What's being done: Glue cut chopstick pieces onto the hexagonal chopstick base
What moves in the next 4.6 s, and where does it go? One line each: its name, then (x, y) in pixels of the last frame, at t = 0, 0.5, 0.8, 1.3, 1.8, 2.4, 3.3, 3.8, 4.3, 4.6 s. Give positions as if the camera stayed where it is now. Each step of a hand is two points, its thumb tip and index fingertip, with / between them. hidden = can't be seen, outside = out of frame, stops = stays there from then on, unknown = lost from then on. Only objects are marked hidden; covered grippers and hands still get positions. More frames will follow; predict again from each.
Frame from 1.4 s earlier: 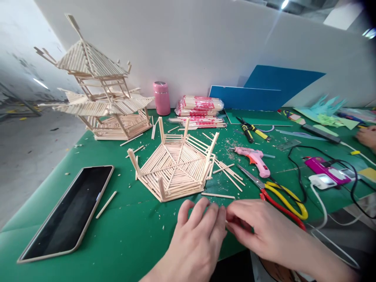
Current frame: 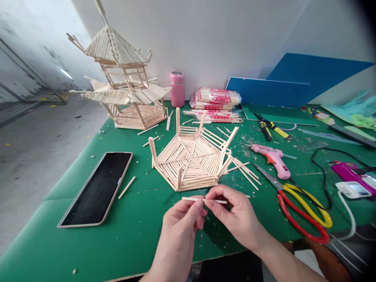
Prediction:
short cut wooden chopstick piece: (204, 201) (199, 185) (200, 184) stops
left hand: (191, 200)/(194, 204) (189, 188)/(191, 194) (190, 187)/(193, 192) stops
right hand: (198, 204)/(198, 201) (231, 182)/(232, 177) (228, 184)/(228, 179) (227, 185)/(228, 179) (226, 185)/(226, 179) (216, 188)/(211, 183) stops

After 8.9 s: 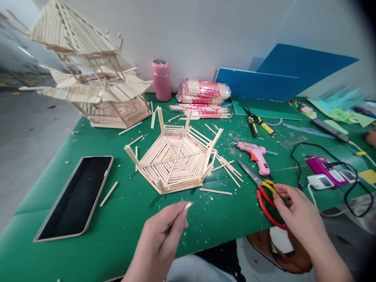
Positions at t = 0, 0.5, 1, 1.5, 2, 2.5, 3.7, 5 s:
short cut wooden chopstick piece: (186, 208) (181, 225) (187, 222) (188, 211) (190, 215) (191, 216) (183, 217) (186, 233)
scissors with red and yellow handles: (261, 184) (259, 184) (278, 163) (237, 218) (223, 228) (220, 228) (210, 229) (214, 242)
left hand: (176, 216)/(181, 219) (177, 210)/(184, 216) (184, 209)/(189, 215) (181, 215)/(185, 216) (177, 224)/(185, 225) (178, 226)/(185, 236) (167, 227)/(172, 239) (166, 243)/(177, 253)
right hand: (264, 196)/(263, 188) (262, 192)/(263, 190) (293, 184)/(268, 183) (228, 243)/(227, 215) (219, 254)/(217, 212) (217, 256)/(213, 216) (202, 250)/(204, 224) (212, 259)/(207, 236)

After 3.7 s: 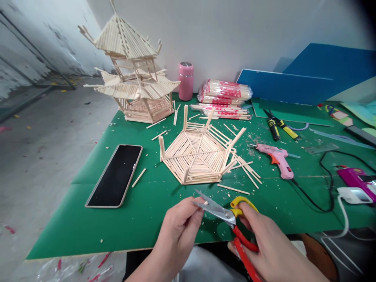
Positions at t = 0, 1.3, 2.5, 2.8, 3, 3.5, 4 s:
short cut wooden chopstick piece: (205, 204) (209, 217) (210, 209) (212, 217) (212, 221) (213, 216) hidden
scissors with red and yellow handles: (231, 219) (235, 230) (235, 223) (235, 228) (235, 231) (234, 228) (235, 221)
left hand: (190, 210)/(196, 221) (191, 223)/(201, 233) (196, 214)/(202, 226) (198, 221)/(205, 233) (200, 222)/(207, 237) (199, 219)/(208, 233) (198, 213)/(205, 227)
right hand: (220, 239)/(221, 216) (230, 249)/(224, 228) (229, 242)/(223, 224) (229, 248)/(226, 211) (229, 254)/(223, 228) (229, 251)/(222, 222) (226, 241)/(222, 218)

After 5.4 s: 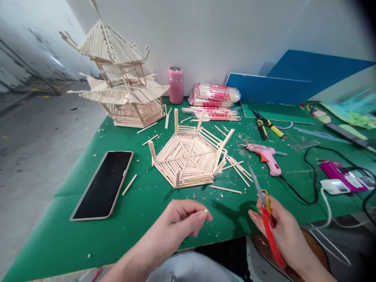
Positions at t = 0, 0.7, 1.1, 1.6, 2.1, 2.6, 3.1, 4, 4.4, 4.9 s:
short cut wooden chopstick piece: (206, 211) (204, 211) (197, 194) (195, 184) (195, 182) stops
scissors with red and yellow handles: (264, 205) (265, 183) (263, 180) stops
left hand: (195, 212)/(199, 224) (183, 202)/(187, 204) (182, 195)/(185, 194) (182, 188)/(183, 193) (180, 186)/(181, 190) (181, 185)/(182, 190) stops
right hand: (238, 213)/(243, 209) (253, 196)/(256, 184) (204, 197)/(198, 196) (222, 185)/(219, 181) (221, 185)/(218, 182) (218, 186)/(216, 183) (217, 187)/(214, 184) stops

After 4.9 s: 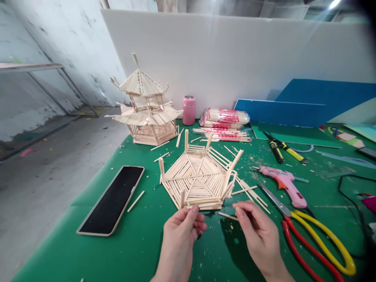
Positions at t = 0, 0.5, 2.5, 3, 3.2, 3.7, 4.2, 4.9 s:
short cut wooden chopstick piece: (204, 204) (204, 204) (184, 235) (201, 231) (204, 227) (204, 236) (201, 238) (201, 238)
pink hot glue gun: (284, 178) (284, 178) (287, 179) (285, 194) (284, 202) (279, 232) (244, 227) (244, 226)
left hand: (190, 206)/(189, 215) (188, 205)/(188, 214) (174, 234)/(174, 236) (186, 227)/(189, 230) (190, 225)/(193, 227) (188, 232)/(193, 238) (186, 237)/(191, 238) (187, 238)/(191, 240)
right hand: (227, 214)/(223, 211) (227, 212)/(224, 210) (279, 196)/(284, 191) unknown

